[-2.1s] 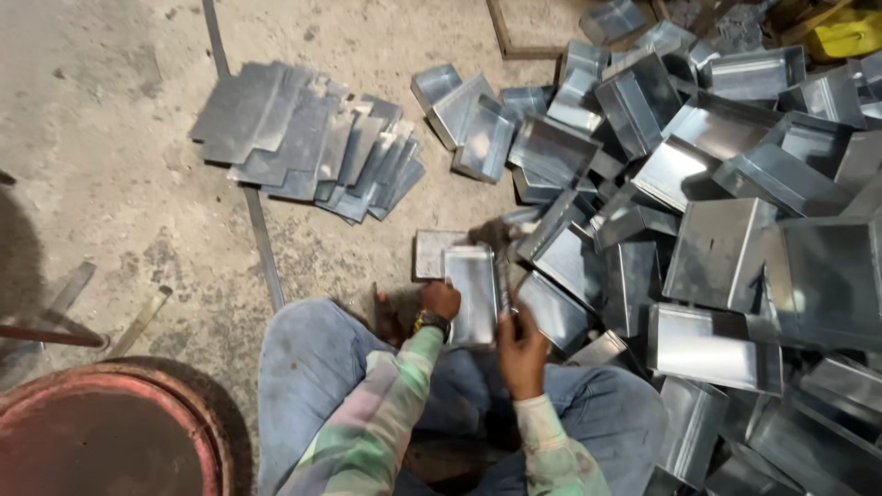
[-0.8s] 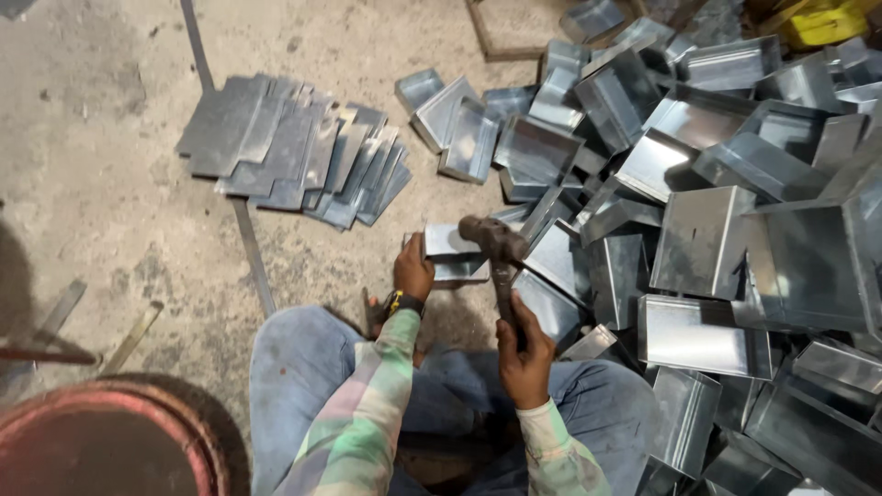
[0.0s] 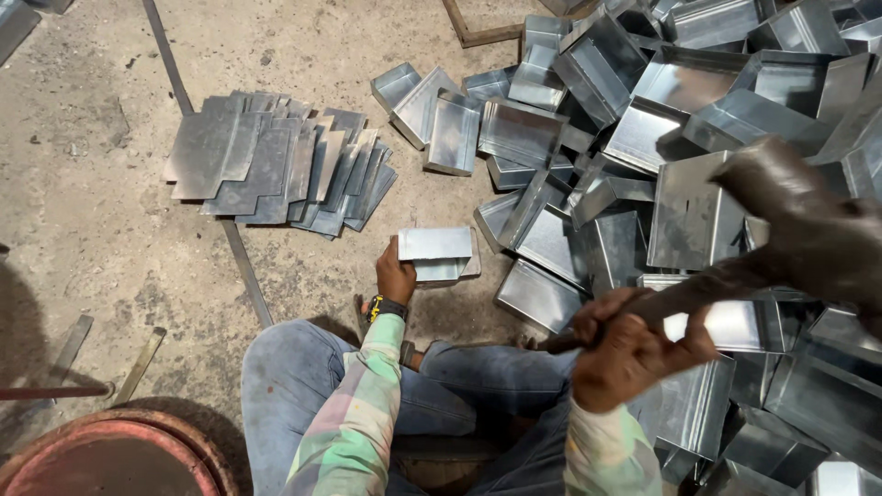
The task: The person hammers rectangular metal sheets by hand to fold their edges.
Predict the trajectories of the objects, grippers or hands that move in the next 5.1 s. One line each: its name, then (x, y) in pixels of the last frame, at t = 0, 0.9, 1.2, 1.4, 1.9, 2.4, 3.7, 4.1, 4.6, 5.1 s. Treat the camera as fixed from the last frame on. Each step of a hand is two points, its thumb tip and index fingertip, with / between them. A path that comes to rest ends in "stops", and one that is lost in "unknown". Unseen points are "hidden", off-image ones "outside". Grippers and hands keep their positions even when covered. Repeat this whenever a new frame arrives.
ball-peen hammer: (730, 269) (506, 258) (506, 262) (527, 254) (540, 252) (533, 252) (517, 251) (514, 256) (455, 265) (430, 251)
folded sheet-metal tray: (434, 254) (435, 246) (434, 251) (435, 251) (433, 249) (433, 254) (426, 248) (458, 246) (469, 233) (467, 229)
left hand: (403, 255)/(403, 233) (401, 259)/(399, 233) (401, 256)/(400, 231) (403, 253)/(403, 230) (444, 252)/(436, 233) (405, 262)/(378, 233) (425, 236)/(423, 229) (431, 260)/(415, 230) (425, 251)/(408, 231) (421, 248)/(411, 234)
right hand: (623, 321)/(650, 296) (515, 315)/(523, 282) (516, 307)/(524, 275) (528, 306)/(542, 275) (535, 301)/(552, 273) (534, 303)/(547, 271) (515, 306)/(531, 272) (516, 318)/(530, 281) (471, 305)/(470, 275) (453, 286)/(450, 257)

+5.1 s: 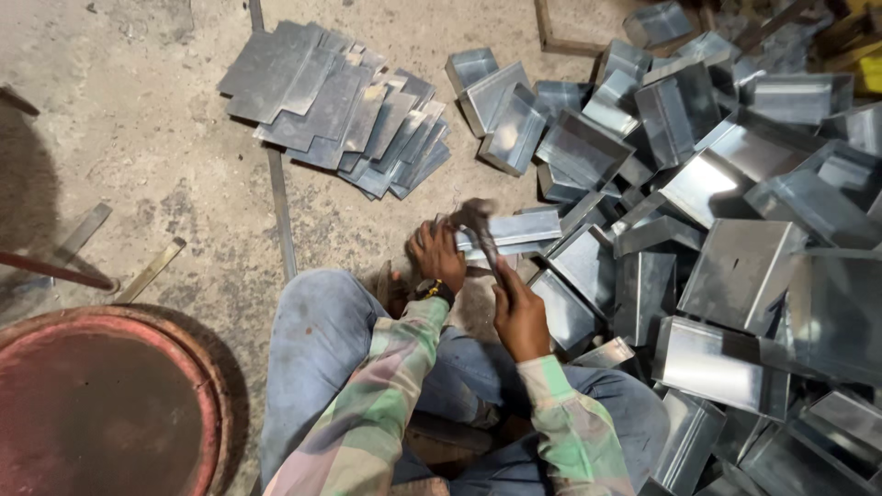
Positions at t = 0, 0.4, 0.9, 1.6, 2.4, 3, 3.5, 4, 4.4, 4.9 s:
ball-peen hammer: (487, 245) (511, 265) (507, 270) (580, 254) (575, 273) (531, 268) (552, 267) (569, 274) (605, 273) (701, 302)
folded sheet-metal tray: (507, 234) (502, 239) (504, 240) (496, 244) (498, 253) (499, 251) (474, 252) outside outside hidden
left hand: (457, 240)/(451, 223) (458, 252)/(452, 225) (459, 248)/(451, 223) (484, 231)/(487, 221) (459, 251)/(446, 214) (472, 255)/(463, 232) (456, 248)/(440, 259) outside/(221, 43) (400, 195)/(389, 205) (526, 324)/(539, 303)
right hand: (499, 285)/(505, 256) (511, 313)/(517, 284) (516, 314)/(529, 289) (569, 303)/(591, 281) (562, 327)/(582, 299) (528, 316)/(549, 287) (541, 311)/(559, 287) (556, 315)/(578, 295) (586, 317)/(619, 296) (662, 332)/(689, 322)

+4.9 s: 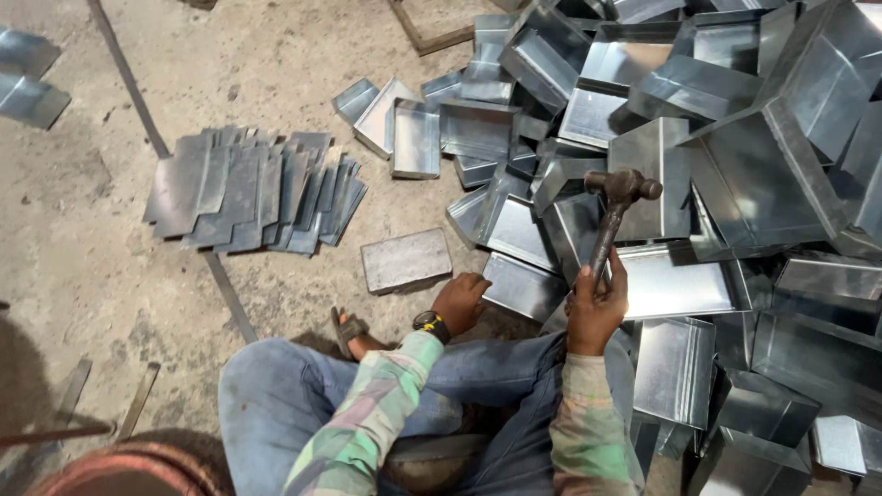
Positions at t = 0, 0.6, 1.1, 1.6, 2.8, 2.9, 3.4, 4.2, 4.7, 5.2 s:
ball-peen hammer: (611, 223) (610, 213) (589, 212) (519, 231) (496, 243) (491, 240) (474, 254) (482, 243) (502, 247) (475, 242)
folded sheet-metal tray: (565, 172) (571, 157) (469, 200) (409, 253) (411, 233) (412, 234) (408, 233) (415, 261) (408, 251) (404, 236)
left hand: (485, 305)/(489, 281) (570, 180)/(552, 138) (425, 197)/(413, 180) (363, 242)/(353, 235) (418, 229)/(388, 204) (417, 228)/(388, 203) (416, 229)/(387, 203) (416, 255)/(397, 240) (424, 264)/(407, 216) (426, 237)/(393, 197)
right hand: (584, 267)/(610, 246) (583, 263)/(609, 243) (571, 264)/(593, 241) (515, 277)/(525, 258) (496, 279)/(507, 261) (488, 274)/(501, 252) (479, 280)/(486, 265) (487, 270)/(491, 255) (504, 277)/(509, 260) (475, 268)/(486, 248)

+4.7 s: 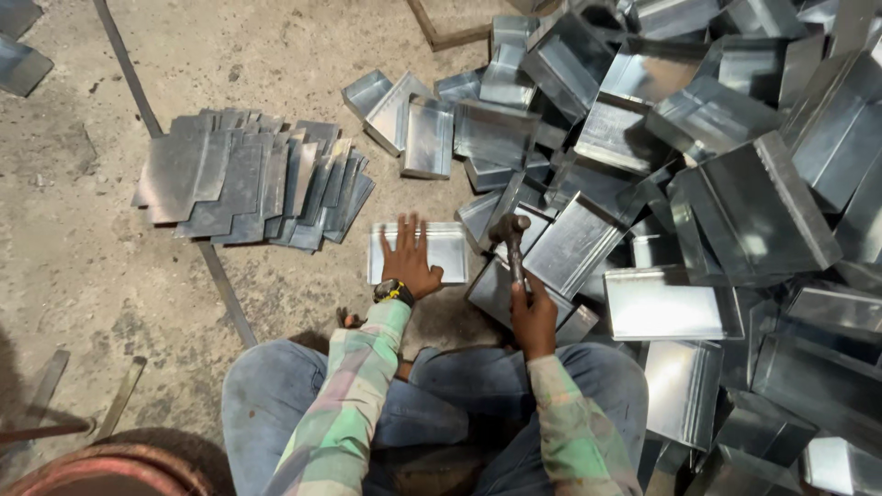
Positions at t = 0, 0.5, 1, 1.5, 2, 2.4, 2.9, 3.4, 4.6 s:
ball-peen hammer: (514, 255) (489, 249) (483, 260) (478, 248) (476, 252) (495, 254) (554, 247) (498, 245) (535, 260)
left hand: (434, 267)/(419, 218) (436, 241)/(406, 199) (440, 252)/(411, 206) (441, 287)/(420, 234) (440, 287)/(421, 235) (408, 233)/(412, 226) (428, 258)/(417, 238) (419, 254)/(411, 241) (391, 272)/(374, 249)
right hand: (515, 285)/(520, 269) (488, 275)/(499, 255) (486, 285)/(495, 264) (480, 279)/(489, 247) (484, 287)/(488, 258) (499, 289)/(509, 265) (530, 293)/(560, 257) (504, 292)/(516, 256) (513, 294)/(523, 267)

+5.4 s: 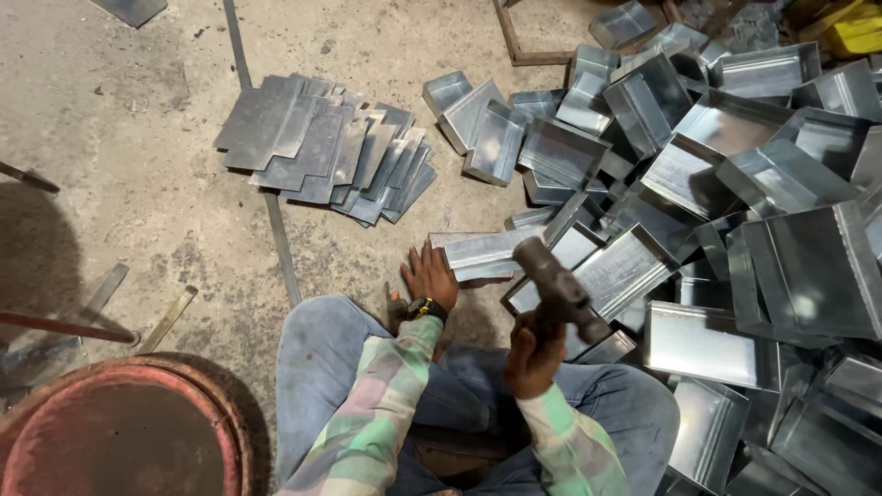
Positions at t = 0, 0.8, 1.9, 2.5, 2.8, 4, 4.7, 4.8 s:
ball-peen hammer: (555, 303) (527, 265) (589, 254) (571, 262) (570, 256) (580, 249) (508, 237) (532, 243)
folded sheet-metal tray: (485, 255) (478, 255) (478, 247) (476, 251) (456, 254) (466, 246) (493, 248) (498, 247)
left hand: (448, 269)/(435, 249) (446, 270)/(435, 245) (475, 228)/(474, 223) (448, 251)/(446, 232) (467, 259)/(458, 238) (464, 248)/(458, 225) (460, 260)/(452, 240) (461, 260)/(454, 244)
right hand: (527, 324)/(552, 287) (522, 302)/(533, 277) (576, 301)/(598, 267) (566, 301)/(580, 270) (564, 299)/(581, 268) (565, 298)/(585, 266) (514, 287)/(517, 250) (533, 300)/(543, 264)

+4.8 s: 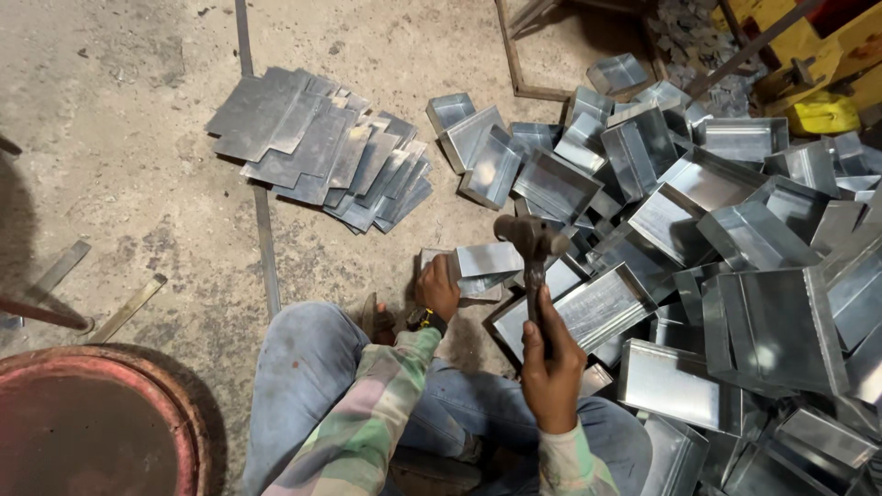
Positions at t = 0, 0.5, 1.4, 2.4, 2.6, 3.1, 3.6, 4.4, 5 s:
ball-peen hammer: (533, 270) (508, 280) (580, 298) (534, 291) (584, 296) (565, 282) (542, 291) (517, 280) (503, 302)
folded sheet-metal tray: (488, 269) (479, 270) (471, 277) (476, 272) (456, 279) (457, 272) (453, 272) (451, 269) (434, 280)
left hand: (450, 277)/(445, 261) (448, 271)/(444, 251) (423, 289)/(414, 262) (430, 273)/(425, 245) (452, 258)/(455, 248) (458, 252)/(458, 247) (423, 269)/(411, 235) (447, 270)/(444, 248) (442, 287)/(413, 274)
right hand: (529, 325)/(542, 291) (508, 322)/(518, 291) (556, 349)/(583, 320) (522, 340)/(541, 312) (566, 349)/(591, 317) (553, 330)/(571, 301) (539, 328)/(551, 302) (519, 312)/(531, 289) (502, 328)/(510, 308)

